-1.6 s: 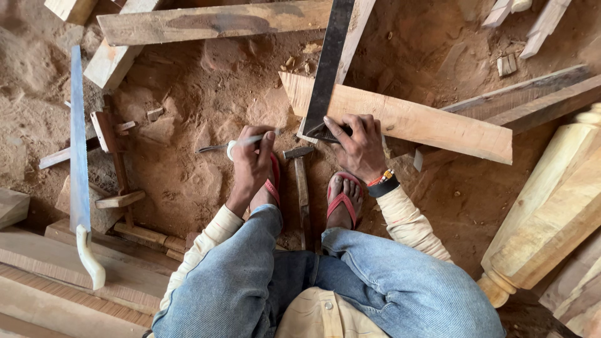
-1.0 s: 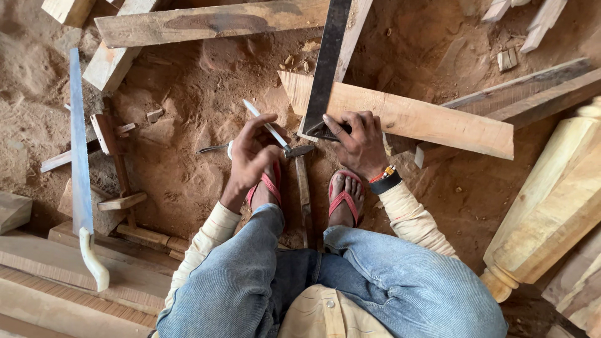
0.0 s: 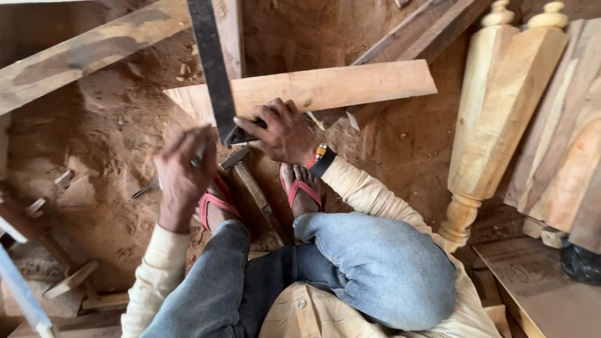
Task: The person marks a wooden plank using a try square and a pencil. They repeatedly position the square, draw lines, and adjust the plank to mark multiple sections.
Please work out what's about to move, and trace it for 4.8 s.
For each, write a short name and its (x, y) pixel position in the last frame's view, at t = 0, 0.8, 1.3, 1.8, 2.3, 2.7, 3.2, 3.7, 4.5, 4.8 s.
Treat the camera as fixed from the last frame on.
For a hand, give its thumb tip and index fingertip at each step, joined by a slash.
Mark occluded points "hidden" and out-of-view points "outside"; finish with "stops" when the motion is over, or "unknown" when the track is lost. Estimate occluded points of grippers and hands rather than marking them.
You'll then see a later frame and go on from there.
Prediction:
light wooden plank with angled ends: (305, 92) (322, 90) (321, 90) (314, 88) (314, 109) stops
black metal try square: (216, 80) (225, 77) (226, 77) (283, 43) (253, 63) (238, 65) (239, 67) (239, 68) stops
pale grey pencil: (201, 147) (204, 155) (218, 167) (178, 87) (180, 91) (185, 94) (182, 94) (183, 97) (209, 157) (182, 102)
left hand: (207, 132)/(208, 124) (213, 140)/(213, 129) (222, 162)/(219, 151) (210, 97)/(191, 77) (211, 113)/(198, 93) (215, 113)/(201, 91) (214, 115)/(199, 92) (213, 115)/(200, 92) (213, 145)/(218, 132) (201, 119)/(191, 96)
right hand: (255, 142)/(237, 119) (268, 133)/(244, 117) (265, 136)/(248, 117) (295, 108)/(301, 73) (274, 130)/(271, 104) (266, 134)/(255, 110) stops

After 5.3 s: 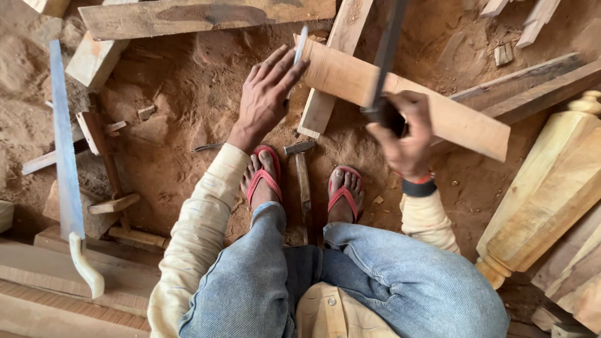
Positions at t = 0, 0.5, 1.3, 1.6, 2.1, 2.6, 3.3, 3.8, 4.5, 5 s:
light wooden plank with angled ends: (399, 98) (411, 100) (424, 109) (424, 108) (423, 108) (423, 107) (421, 110) (422, 109) (422, 93) (421, 93)
black metal try square: (385, 61) (455, 105) (326, 134) (325, 136) (324, 136) (326, 135) (326, 135) (325, 135) (326, 123) (329, 127)
pale grey pencil: (298, 56) (317, 52) (308, 85) (307, 87) (307, 88) (301, 91) (314, 141) (310, 142) (291, 109) (296, 112)
left hand: (288, 80)/(303, 57) (301, 85)/(320, 66) (304, 120)/(312, 99) (307, 126)/(312, 99) (310, 128)/(312, 99) (307, 129)/(306, 102) (311, 147)/(314, 131) (313, 152)/(313, 134) (305, 121)/(296, 103) (311, 127)/(301, 106)
right hand: (376, 123)/(392, 100) (528, 105)/(524, 91) (342, 118)/(348, 79) (340, 118)/(344, 81) (340, 118)/(346, 85) (338, 116)/(347, 84) (338, 115)/(348, 82) (340, 110)/(347, 76) (345, 95)/(346, 58) (340, 104)/(344, 74)

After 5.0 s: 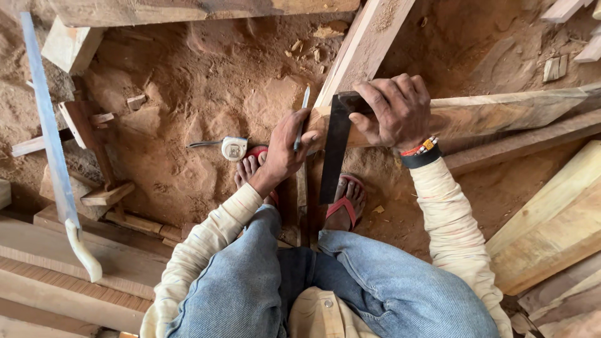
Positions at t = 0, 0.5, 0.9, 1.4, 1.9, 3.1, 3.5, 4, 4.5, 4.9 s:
light wooden plank with angled ends: (446, 117) (447, 118) (450, 121) (451, 120) (445, 117) (449, 127) (457, 130) (422, 127) (435, 165) (585, 154)
black metal try square: (335, 141) (338, 142) (340, 144) (342, 142) (341, 144) (350, 160) (358, 169) (464, 214) (470, 252) (470, 252)
pale grey pencil: (301, 116) (301, 118) (299, 119) (298, 118) (297, 116) (308, 124) (293, 148) (297, 114) (323, 156) (328, 164)
left hand: (317, 134)/(307, 110) (317, 134)/(307, 110) (317, 135)/(306, 110) (315, 134)/(304, 108) (312, 127)/(303, 109) (314, 141)/(314, 128) (297, 167)/(297, 155) (320, 132)/(305, 105) (320, 188)/(326, 173) (311, 194)/(325, 176)
right hand: (351, 117)/(360, 81) (352, 120)/(361, 82) (349, 123)/(357, 81) (346, 122)/(353, 79) (346, 109)/(355, 75) (335, 95)/(346, 61) (340, 93)/(352, 64) (531, 136)/(531, 153) (489, 136)/(464, 127) (594, 170)/(562, 117)

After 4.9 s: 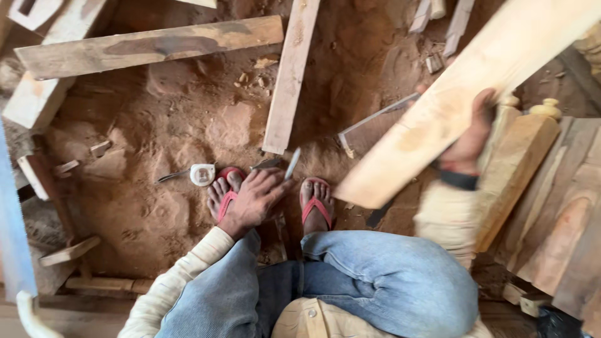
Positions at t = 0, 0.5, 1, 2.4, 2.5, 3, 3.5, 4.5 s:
light wooden plank with angled ends: (465, 94) (344, 118) (338, 100) (359, 104) stops
pale grey pencil: (291, 167) (214, 116) (209, 98) (287, 169) (291, 169) (367, 125) (450, 113) (451, 105)
white tape measure: (202, 174) (202, 174) hidden (262, 186) (274, 193) (220, 155) (202, 118) (202, 94)
left hand: (283, 201)/(291, 177) (243, 139)/(222, 111) (230, 118)/(220, 97) (258, 200)/(258, 172) (275, 197)/(270, 178) (227, 154)/(227, 148) (214, 111)/(207, 111) (207, 92)/(207, 89)
right hand: (472, 98)/(441, 75) (345, 126)/(345, 104) (347, 137)/(367, 103) (279, 182)/(275, 166) (276, 180)/(273, 172) (351, 129)/(349, 124) (431, 103)/(428, 102) (430, 98)/(434, 91)

